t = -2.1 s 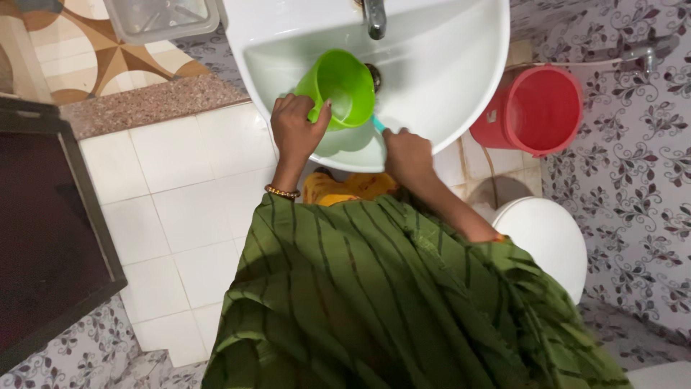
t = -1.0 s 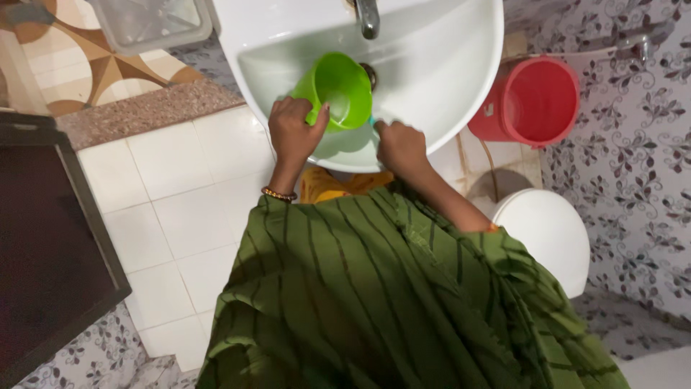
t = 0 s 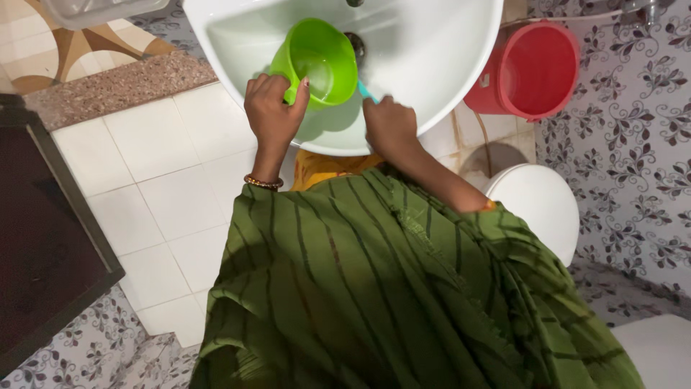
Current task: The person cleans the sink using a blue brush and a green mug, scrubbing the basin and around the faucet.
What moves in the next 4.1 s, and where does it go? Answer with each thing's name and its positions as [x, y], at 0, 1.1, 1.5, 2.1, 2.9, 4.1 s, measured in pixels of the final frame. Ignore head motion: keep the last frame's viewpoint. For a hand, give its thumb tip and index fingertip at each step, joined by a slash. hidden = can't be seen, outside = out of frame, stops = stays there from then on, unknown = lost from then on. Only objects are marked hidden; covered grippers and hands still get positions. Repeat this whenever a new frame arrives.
blue scrub brush: [365, 93] [357, 101] [371, 101] [363, 99] [380, 72] [381, 89]
right hand: [377, 121]/[373, 109] [376, 129]/[369, 114] [393, 137]/[387, 118] [378, 128]/[373, 111] [405, 109]/[400, 95] [405, 123]/[401, 113]

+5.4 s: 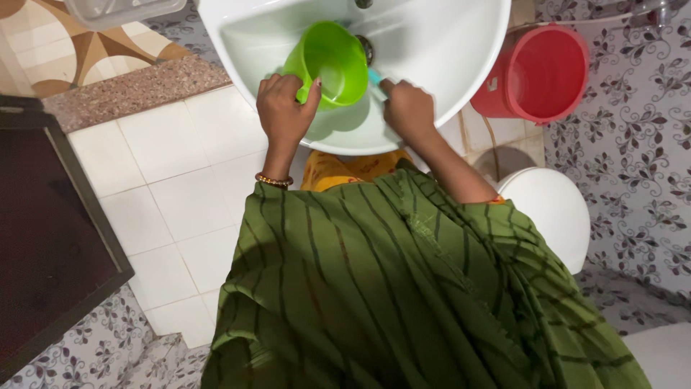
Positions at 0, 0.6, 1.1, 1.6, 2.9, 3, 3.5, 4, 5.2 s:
blue scrub brush: [377, 80] [377, 68] [381, 77] [378, 80] [385, 89] [368, 107] [379, 99] [384, 101] [370, 106]
right hand: [391, 99]/[382, 86] [400, 95]/[392, 81] [405, 100]/[394, 84] [396, 101]/[386, 86] [407, 124]/[402, 108] [386, 137]/[383, 119] [402, 129]/[396, 116] [404, 130]/[400, 117] [377, 134]/[376, 122]

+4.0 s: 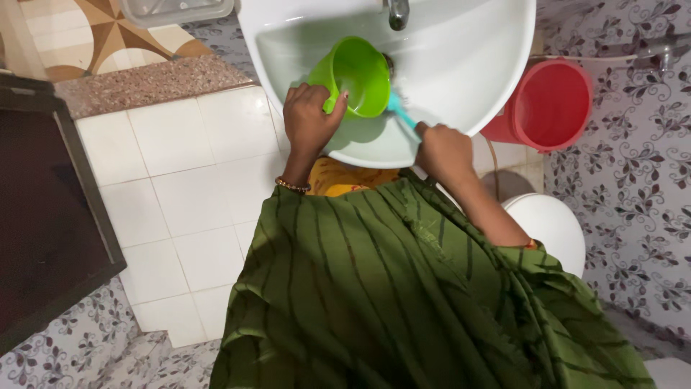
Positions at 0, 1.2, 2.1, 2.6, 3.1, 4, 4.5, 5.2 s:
green plastic mug: [353, 77] [356, 77] [358, 75] [355, 72] [363, 82] [334, 92] [330, 90] [325, 88]
blue scrub brush: [406, 118] [391, 121] [447, 102] [503, 87] [508, 72] [450, 81] [410, 84] [441, 68]
left hand: [344, 94]/[328, 104] [346, 94]/[329, 104] [345, 90]/[326, 102] [338, 86]/[323, 97] [350, 103]/[329, 104] [305, 114]/[291, 100] [302, 112]/[288, 100] [299, 108]/[283, 95]
right hand: [424, 147]/[421, 135] [396, 149]/[396, 137] [465, 137]/[463, 121] [507, 145]/[514, 117] [494, 129]/[507, 107] [415, 108]/[439, 95] [382, 120]/[401, 105] [406, 105]/[426, 93]

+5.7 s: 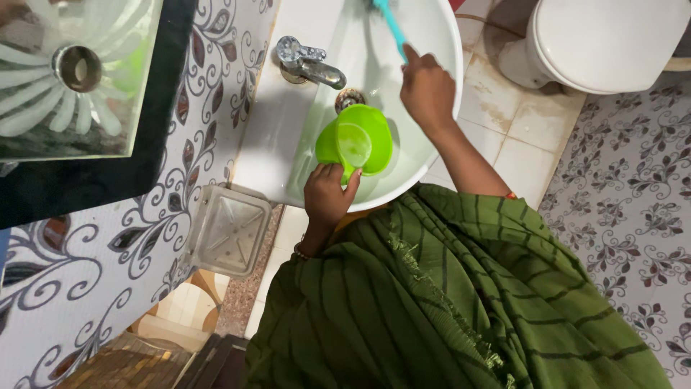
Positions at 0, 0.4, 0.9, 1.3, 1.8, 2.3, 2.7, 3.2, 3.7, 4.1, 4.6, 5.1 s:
blue scrub brush: [394, 28] [368, 91] [371, 68] [394, 43] [449, 80] [426, 34] [419, 24] [424, 32] [434, 77] [403, 155] [389, 166] [391, 163]
right hand: [407, 70]/[406, 49] [386, 116]/[387, 101] [385, 103]/[385, 87] [405, 81]/[403, 58] [475, 134]/[467, 110] [442, 76]/[429, 46] [431, 63]/[420, 32] [430, 55]/[427, 25] [466, 126]/[468, 96] [442, 187]/[437, 163] [416, 187]/[411, 168] [418, 185]/[414, 166]

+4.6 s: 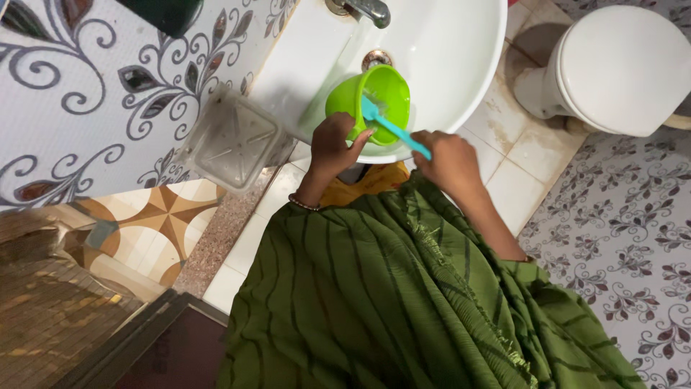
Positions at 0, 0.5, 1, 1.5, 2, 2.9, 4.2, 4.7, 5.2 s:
green plastic mug: [371, 105] [373, 102] [366, 98] [365, 98] [364, 98] [368, 91] [373, 100] [380, 90] [360, 91]
blue scrub brush: [395, 130] [397, 127] [472, 85] [462, 99] [451, 107] [449, 97] [469, 113] [471, 77] [476, 46]
left hand: [371, 132]/[352, 131] [370, 132]/[353, 128] [365, 125]/[347, 123] [367, 125]/[348, 125] [368, 126]/[349, 124] [356, 127]/[340, 123] [363, 120]/[347, 125] [369, 130]/[360, 137] [358, 141]/[348, 135]
right hand: [417, 154]/[415, 135] [419, 153]/[419, 133] [506, 134]/[511, 105] [490, 108]/[495, 93] [460, 101]/[472, 94] [434, 98]/[448, 116] [528, 94]/[521, 108] [530, 55]/[515, 62] [473, 53]/[482, 53]

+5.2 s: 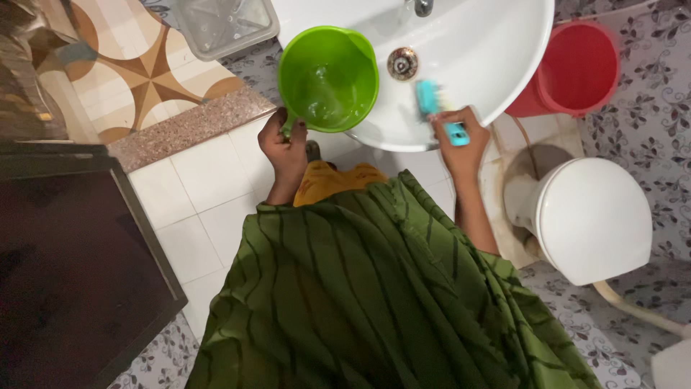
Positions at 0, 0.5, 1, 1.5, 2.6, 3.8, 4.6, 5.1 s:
green plastic mug: [327, 80] [327, 77] [327, 80] [330, 82] [329, 81] [361, 76] [323, 34] [311, 33]
blue scrub brush: [442, 112] [474, 78] [470, 67] [492, 68] [511, 64] [462, 116] [479, 113] [491, 77]
left hand: [299, 120]/[296, 110] [302, 115]/[302, 120] [301, 114]/[301, 119] [301, 114]/[302, 121] [299, 116]/[301, 123] [381, 123]/[352, 129] [310, 41]/[311, 44] [306, 47]/[301, 43]
right hand: [436, 116]/[443, 121] [462, 92]/[467, 91] [456, 87]/[463, 75] [484, 75]/[491, 62] [489, 69]/[503, 56] [511, 114]/[486, 118] [497, 128]/[496, 117] [477, 100]/[483, 83]

